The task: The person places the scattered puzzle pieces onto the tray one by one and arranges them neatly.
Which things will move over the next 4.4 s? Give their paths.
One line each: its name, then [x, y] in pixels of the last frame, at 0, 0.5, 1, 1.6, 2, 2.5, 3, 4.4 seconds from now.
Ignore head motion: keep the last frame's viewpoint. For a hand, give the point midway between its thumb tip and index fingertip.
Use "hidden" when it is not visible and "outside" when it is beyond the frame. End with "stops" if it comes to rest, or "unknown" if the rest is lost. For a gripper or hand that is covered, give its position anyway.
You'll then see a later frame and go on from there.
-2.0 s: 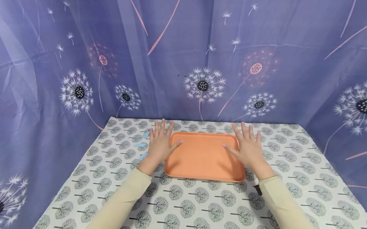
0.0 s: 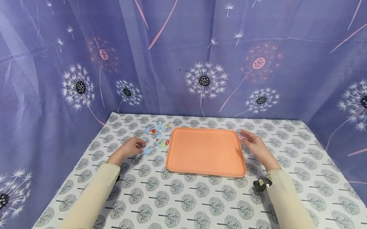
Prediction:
wide light blue puzzle piece: [147, 151] [148, 151] [148, 150] [148, 150] [148, 148] [163, 140] [187, 132] [225, 133]
left hand: [146, 148] [148, 151] [148, 151] [148, 151] [148, 146] [163, 139] [188, 131] [225, 133]
right hand: [243, 134] [243, 140] [241, 142] stops

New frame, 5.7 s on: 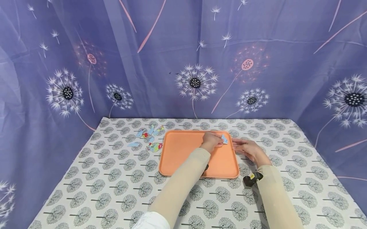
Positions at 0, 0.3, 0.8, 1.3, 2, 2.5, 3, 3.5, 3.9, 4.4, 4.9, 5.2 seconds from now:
narrow blue patterned puzzle piece: [151, 143] [151, 143] [151, 143] [151, 143] [151, 143] [151, 143] [150, 142] [151, 142] [152, 142] [154, 138] [165, 135] [176, 134]
left hand: [225, 139] [224, 139] [215, 135] [194, 129] [159, 131] [151, 138] [152, 143] [152, 143] [154, 141] [155, 137] [167, 133] [178, 132]

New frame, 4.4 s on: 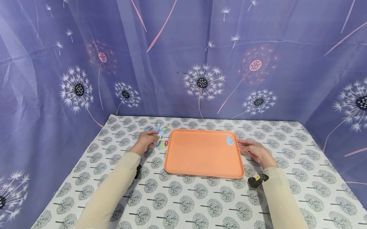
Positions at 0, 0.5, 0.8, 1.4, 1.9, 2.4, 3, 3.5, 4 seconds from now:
narrow blue patterned puzzle piece: [161, 136] [171, 134] [182, 133] [201, 132] [214, 134] [219, 138] stops
left hand: [161, 135] [173, 132] [184, 131] [203, 131] [215, 134] [221, 138] stops

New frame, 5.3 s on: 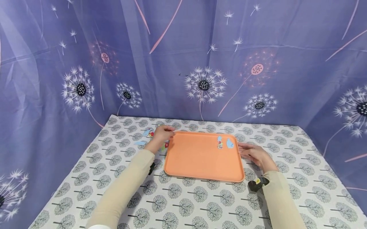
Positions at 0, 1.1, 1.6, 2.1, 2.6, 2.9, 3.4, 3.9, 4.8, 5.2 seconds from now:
green and red puzzle piece: [165, 146] [164, 145] [165, 146] [164, 144] [173, 139] [183, 137] [199, 136] [208, 140] [212, 142] [212, 142]
left hand: [177, 132] [165, 146] [166, 145] [164, 141] [174, 135] [184, 134] [199, 134] [209, 137] [212, 140] [212, 140]

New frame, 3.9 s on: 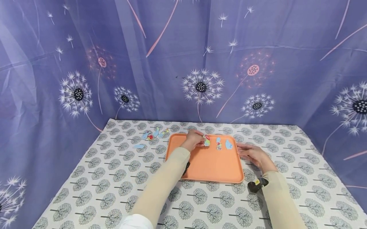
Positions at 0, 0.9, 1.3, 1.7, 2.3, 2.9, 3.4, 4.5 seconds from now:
left hand: [207, 138] [210, 141] [210, 141] [208, 141] [201, 136] [170, 132] [146, 134] [138, 146]

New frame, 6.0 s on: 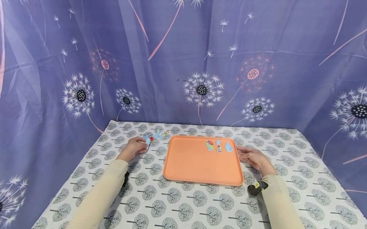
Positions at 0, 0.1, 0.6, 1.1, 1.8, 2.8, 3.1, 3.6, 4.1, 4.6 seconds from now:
slim light blue puzzle piece: [148, 143] [149, 142] [162, 137] [185, 137] [199, 141] [202, 144] stops
left hand: [149, 144] [150, 142] [165, 138] [187, 137] [201, 142] [203, 144] [203, 144] [200, 140] [184, 131] [164, 131]

